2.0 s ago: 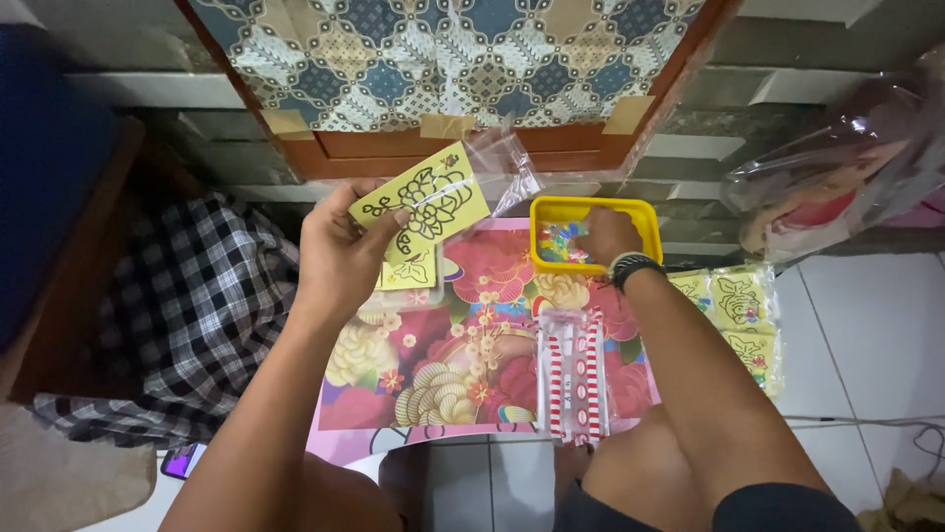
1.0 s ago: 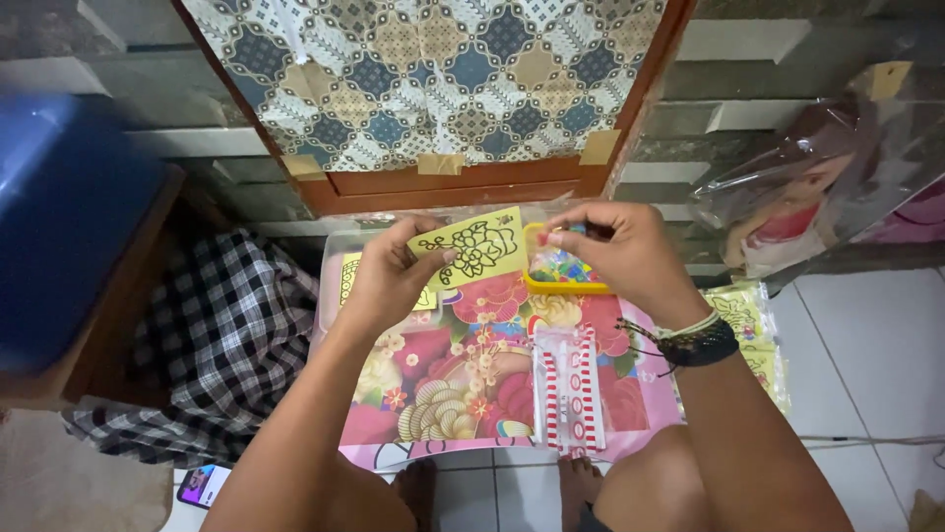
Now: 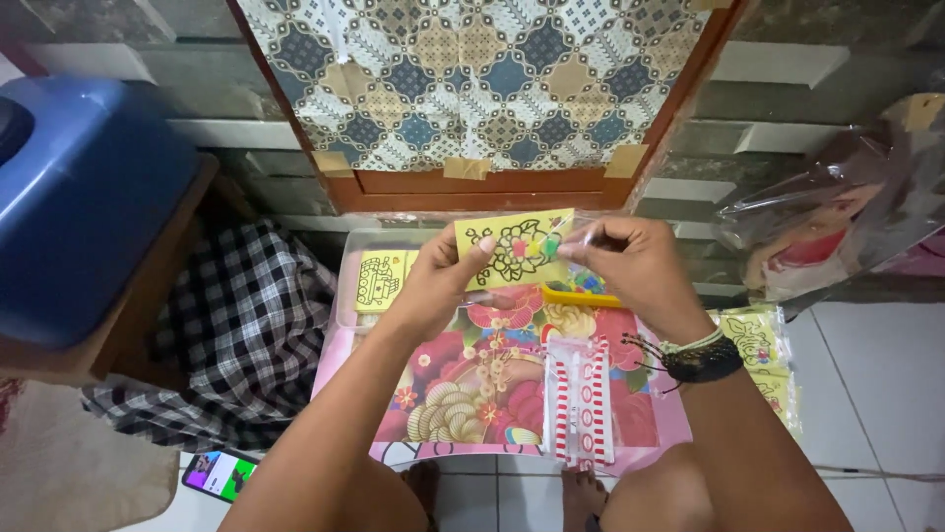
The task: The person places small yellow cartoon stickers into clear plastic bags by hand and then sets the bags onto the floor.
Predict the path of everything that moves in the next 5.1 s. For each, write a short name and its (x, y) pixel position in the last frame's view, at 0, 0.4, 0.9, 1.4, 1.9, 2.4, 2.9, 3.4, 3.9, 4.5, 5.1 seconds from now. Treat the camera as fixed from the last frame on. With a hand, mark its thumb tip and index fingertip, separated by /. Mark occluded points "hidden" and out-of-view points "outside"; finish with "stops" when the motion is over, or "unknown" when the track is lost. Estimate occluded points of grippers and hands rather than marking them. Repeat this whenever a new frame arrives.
yellow flower sticker in clear plastic bag: (517, 248) (509, 257) (511, 251) (501, 237) (413, 202) (363, 215) (352, 211) (358, 206) (410, 209) (492, 238) (478, 258)
strip of small colorful paint pods: (534, 247) (502, 260) (501, 275) (490, 266) (405, 236) (359, 246) (349, 242) (355, 238) (404, 238) (483, 267) (460, 281)
thin wooden stick: hidden hidden hidden hidden hidden hidden hidden hidden (542, 147) (558, 232) (519, 250)
left hand: (491, 236)/(493, 235) (503, 262)/(498, 253) (498, 251)/(496, 249) (489, 236)/(486, 237) (392, 207)/(387, 206) (344, 218)/(345, 220) (335, 211)/(337, 213) (341, 209)/(341, 213) (390, 212)/(390, 215) (484, 236)/(477, 236) (455, 247)/(458, 243)
right hand: (558, 255)/(562, 245) (536, 258)/(525, 246) (515, 291)/(511, 256) (537, 257)/(538, 257) (526, 231)/(522, 222) (481, 249)/(480, 250) (468, 244)/(473, 252) (466, 234)/(474, 230) (563, 155)/(563, 149) (572, 239)/(569, 231) (550, 253)/(548, 247)

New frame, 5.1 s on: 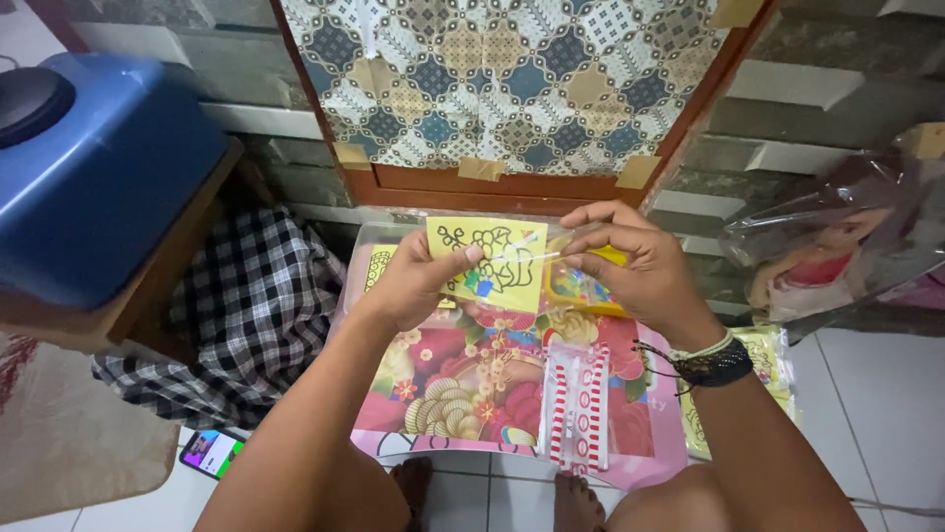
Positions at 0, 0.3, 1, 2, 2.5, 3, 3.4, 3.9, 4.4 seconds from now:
yellow flower sticker in clear plastic bag: (495, 263) (503, 260) (507, 261) (510, 261) (510, 253) (497, 225) (514, 221) (504, 269) (508, 284)
strip of small colorful paint pods: (475, 284) (484, 279) (494, 284) (515, 281) (506, 282) (493, 259) (506, 259) (513, 299) (527, 299)
left hand: (473, 252)/(475, 249) (493, 252)/(491, 252) (495, 264)/(493, 258) (505, 264)/(498, 256) (506, 262)/(501, 253) (494, 229)/(482, 227) (478, 225)/(459, 189) (502, 249)/(491, 242) (505, 245)/(500, 254)
right hand: (563, 262)/(562, 256) (557, 271)/(558, 263) (531, 265)/(526, 266) (527, 304)/(527, 274) (523, 290)/(517, 270) (564, 233)/(566, 231) (569, 216)/(570, 217) (550, 246)/(547, 241) (554, 240)/(552, 238)

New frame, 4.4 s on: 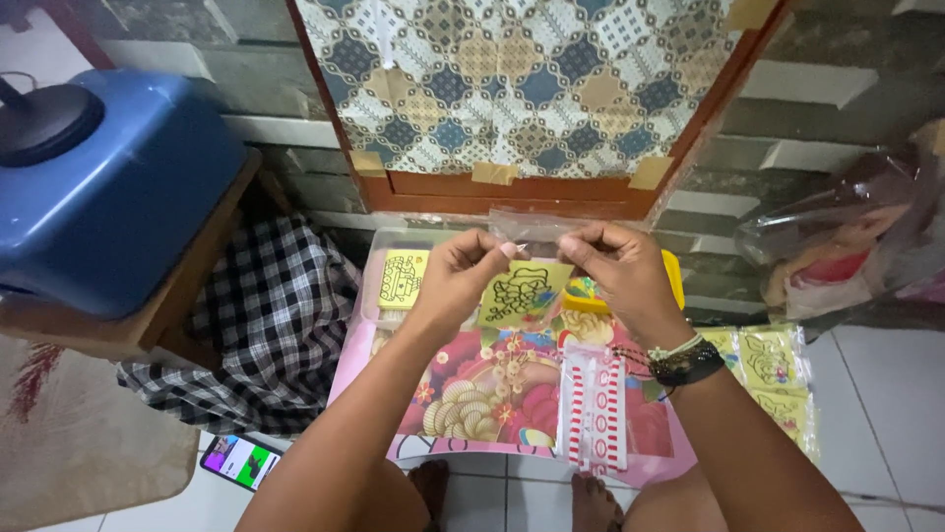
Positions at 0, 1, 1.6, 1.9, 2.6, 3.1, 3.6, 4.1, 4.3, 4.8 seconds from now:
yellow flower sticker in clear plastic bag: (523, 287) (546, 289) (527, 287) (529, 279) (535, 290) (603, 278) (803, 446) (728, 497) (738, 495) (748, 496)
strip of small colorful paint pods: (542, 301) (569, 299) (547, 307) (550, 292) (559, 304) (624, 298) (814, 470) hidden hidden hidden
left hand: (520, 248)/(515, 257) (534, 268)/(542, 238) (510, 267)/(523, 240) (515, 270)/(524, 242) (509, 273)/(508, 256) (551, 263)/(549, 239) (527, 284)/(527, 281) (346, 258)/(367, 235) (372, 268)/(398, 244) (375, 297)/(388, 292)
right hand: (569, 242)/(566, 240) (582, 240)/(583, 242) (551, 273)/(550, 251) (561, 266)/(563, 243) (559, 261)/(562, 251) (622, 274)/(632, 267) (821, 455)/(826, 455) (740, 499)/(747, 494) (753, 499)/(770, 496) (720, 500)/(763, 496)

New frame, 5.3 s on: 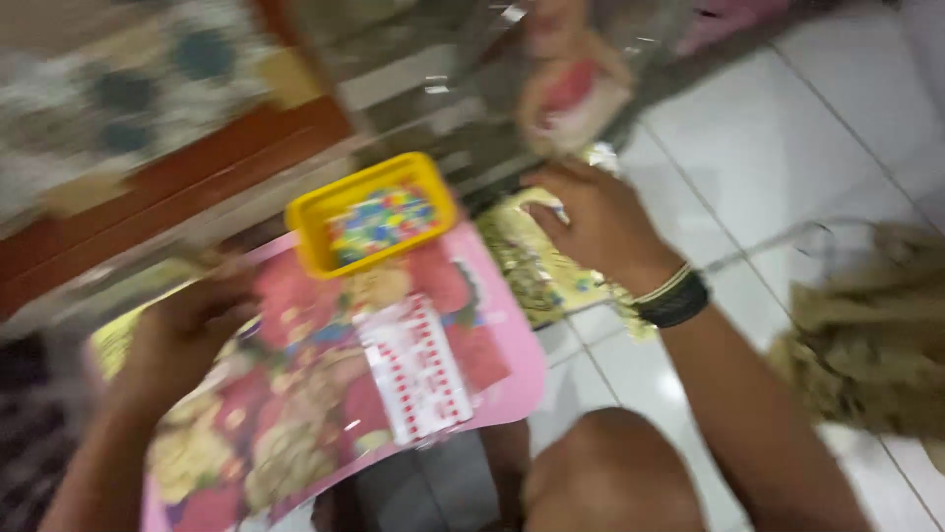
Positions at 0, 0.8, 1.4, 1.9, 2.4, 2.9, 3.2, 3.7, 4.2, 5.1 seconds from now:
yellow tank sticker: (175, 332) (175, 332) (175, 332) (175, 332) (175, 332) (175, 332) (175, 332) (175, 332) (175, 332) (169, 208)
clear plastic bag: hidden hidden (364, 335) (311, 276) (165, 307) (22, 373) (79, 408) (22, 389) outside (104, 347)
left hand: (245, 317)/(249, 298) (171, 392)/(173, 369) (299, 350)/(283, 283) (314, 310)/(310, 295) (184, 336)/(152, 342) (38, 394)/outside (85, 433)/(47, 384) (30, 436)/(7, 406) outside (125, 383)/(88, 360)
right hand: (538, 213)/(531, 184) (422, 307)/(414, 292) (358, 297)/(358, 300) (330, 270)/(311, 264) (139, 276)/(184, 301) (51, 407)/(50, 388) (116, 414)/(109, 413) (197, 343)/(188, 334) (179, 348)/(185, 344) (187, 217)/(100, 117)

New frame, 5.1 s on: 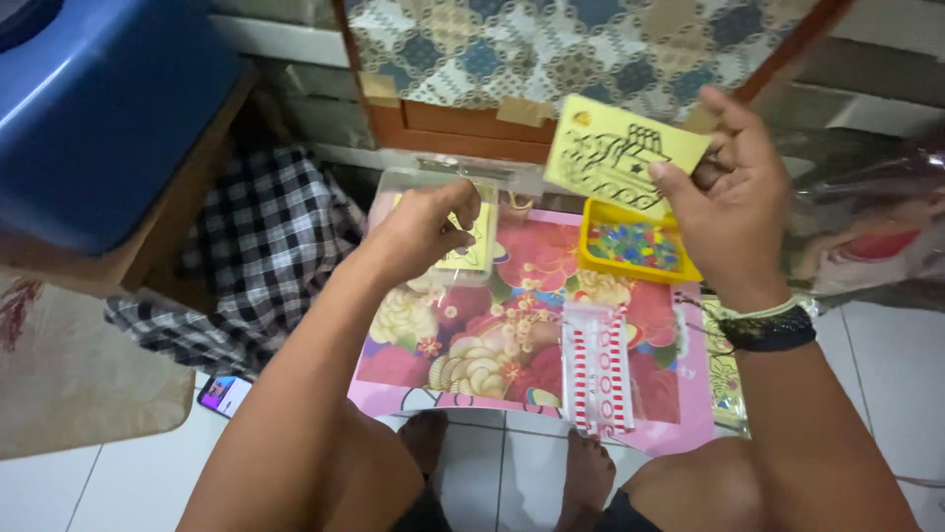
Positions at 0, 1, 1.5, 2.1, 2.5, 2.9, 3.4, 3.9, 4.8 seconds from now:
yellow tank sticker: (626, 158) (616, 258) (595, 262) (562, 270) (576, 251) (591, 221) (532, 200) (519, 190) (545, 214)
clear plastic bag: (475, 214) (578, 266) (584, 268) (574, 262) (593, 245) (616, 216) (557, 188) (545, 179) (570, 205)
left hand: (461, 246)/(465, 217) (554, 281)/(586, 223) (575, 271)/(587, 223) (576, 245)/(576, 192) (569, 273)/(566, 219) (580, 230)/(584, 208) (521, 205)/(525, 182) (506, 200)/(507, 175) (528, 222)/(529, 196)
right hand: (663, 174)/(707, 93) (659, 237)/(660, 234) (621, 240)/(631, 223) (617, 264)/(608, 242) (643, 244)/(643, 230) (661, 221)/(667, 208) (654, 261)/(648, 247) (671, 226)/(670, 221) (709, 173)/(711, 162)

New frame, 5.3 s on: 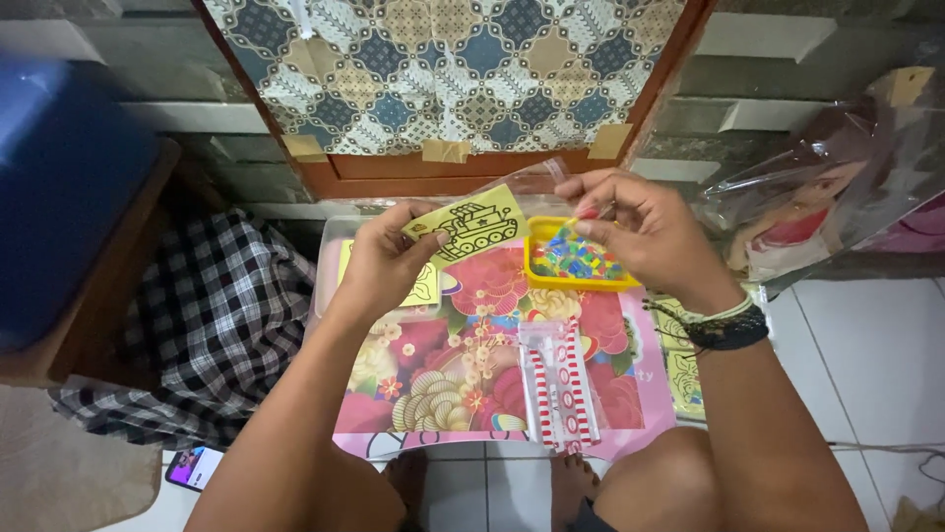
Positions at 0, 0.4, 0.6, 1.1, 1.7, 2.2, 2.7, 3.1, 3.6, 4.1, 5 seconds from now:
yellow tank sticker: (465, 228) (463, 222) (462, 226) (468, 226) (483, 235) (488, 235) (487, 222) (475, 219) (487, 221) (468, 202) (367, 226)
clear plastic bag: (483, 219) (478, 216) (478, 218) (484, 217) (496, 230) (502, 229) (497, 218) (491, 213) (502, 219) (488, 194) (393, 213)
second strip of small colorful paint pods: (573, 225) (550, 234) (543, 224) (572, 188) (548, 221) (529, 224) (488, 247) (470, 245) (480, 254) (466, 233) hidden
left hand: (445, 239)/(444, 216) (439, 238)/(440, 213) (442, 239)/(443, 216) (444, 238)/(443, 216) (464, 248)/(463, 220) (474, 246)/(464, 210) (465, 229)/(457, 207) (467, 233)/(452, 200) (481, 241)/(467, 208) (464, 229)/(427, 176) (387, 259)/(357, 186)
right hand: (579, 229)/(579, 219) (551, 243)/(550, 233) (545, 228)/(547, 221) (582, 186)/(587, 182) (545, 220)/(544, 178) (545, 214)/(550, 198) (507, 232)/(505, 223) (545, 211)/(552, 218) (504, 267)/(500, 242) (532, 212)/(532, 215) (405, 234)/(412, 239)

